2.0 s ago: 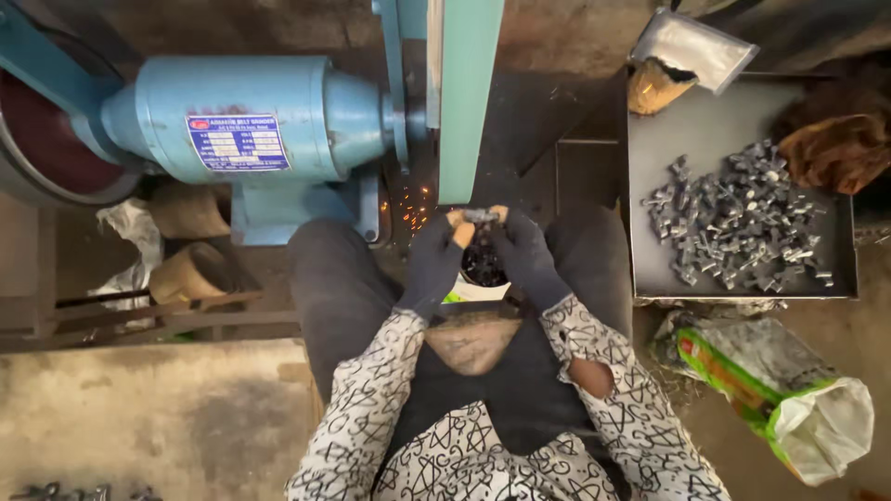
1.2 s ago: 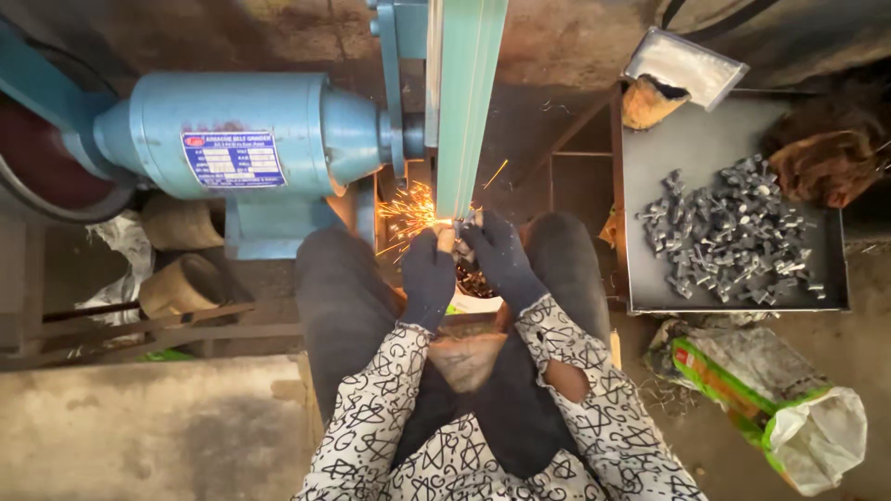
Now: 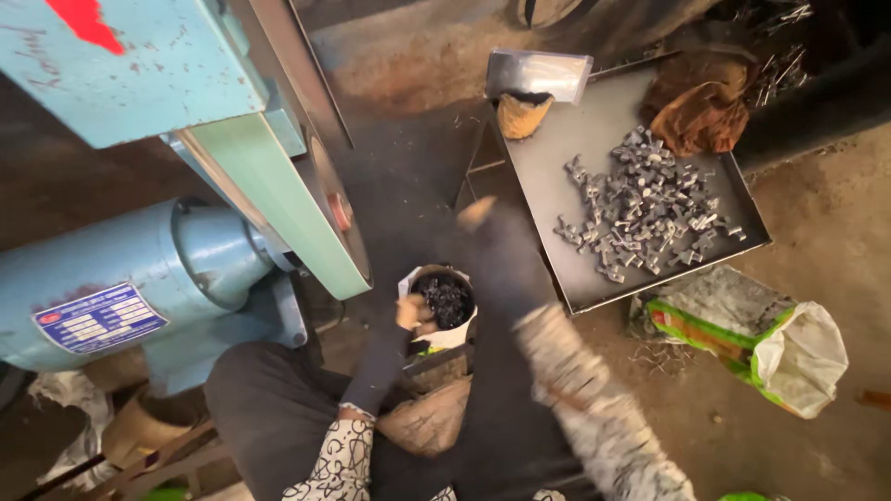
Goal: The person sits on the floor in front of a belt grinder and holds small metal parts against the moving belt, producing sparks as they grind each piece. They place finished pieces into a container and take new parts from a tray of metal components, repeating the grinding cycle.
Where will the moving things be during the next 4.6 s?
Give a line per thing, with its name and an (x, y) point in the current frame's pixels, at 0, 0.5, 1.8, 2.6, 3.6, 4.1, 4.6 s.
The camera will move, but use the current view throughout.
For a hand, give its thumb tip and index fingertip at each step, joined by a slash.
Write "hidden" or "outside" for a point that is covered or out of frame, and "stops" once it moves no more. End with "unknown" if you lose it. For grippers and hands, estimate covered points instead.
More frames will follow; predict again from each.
small metal part: (422, 315) (381, 318) (380, 291) (371, 293) (378, 288) (386, 276) (557, 223)
left hand: (408, 312)/(417, 304) (362, 315)/(369, 303) (372, 303)/(374, 304) (360, 297)/(366, 289) (366, 302)/(370, 295) (376, 296)/(380, 294) (436, 344)/(424, 329)
right hand: (466, 243)/(475, 231) (367, 329)/(373, 337) (387, 306)/(386, 306) (384, 298)/(387, 298) (381, 298)/(374, 301) (402, 278)/(396, 274) (541, 242)/(543, 216)

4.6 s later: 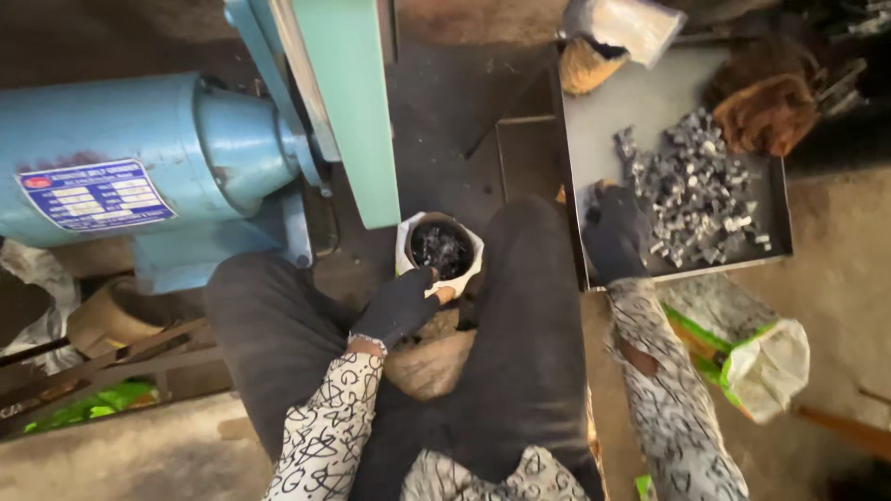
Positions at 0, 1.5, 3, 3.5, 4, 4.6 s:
small metal part: hidden (396, 234) (396, 225) (420, 230) (404, 229) (411, 211)
left hand: (446, 292)/(434, 275) (384, 242)/(394, 237) (380, 231)/(382, 229) (401, 238)/(404, 234) (389, 240)/(389, 228) (400, 230)/(407, 234)
right hand: (577, 210)/(586, 183) (396, 253)/(400, 261) (409, 240)/(405, 238) (427, 247)/(423, 230) (411, 239)/(406, 243) (433, 212)/(426, 214)

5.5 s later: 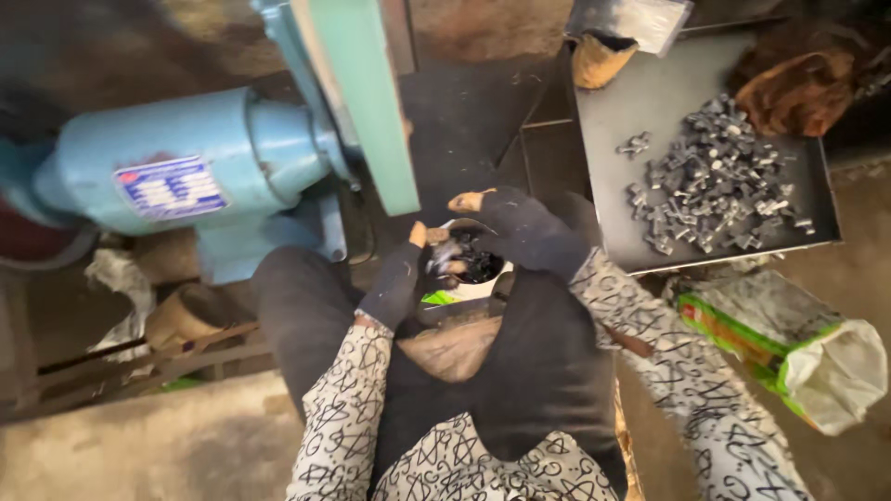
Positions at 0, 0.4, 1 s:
small metal part: (443, 253) (418, 252) (421, 224)
left hand: (421, 226)/(447, 234) (402, 235)/(413, 227) (410, 231)/(416, 222)
right hand: (493, 224)/(478, 197) (413, 254)/(411, 261) (421, 240)/(423, 244)

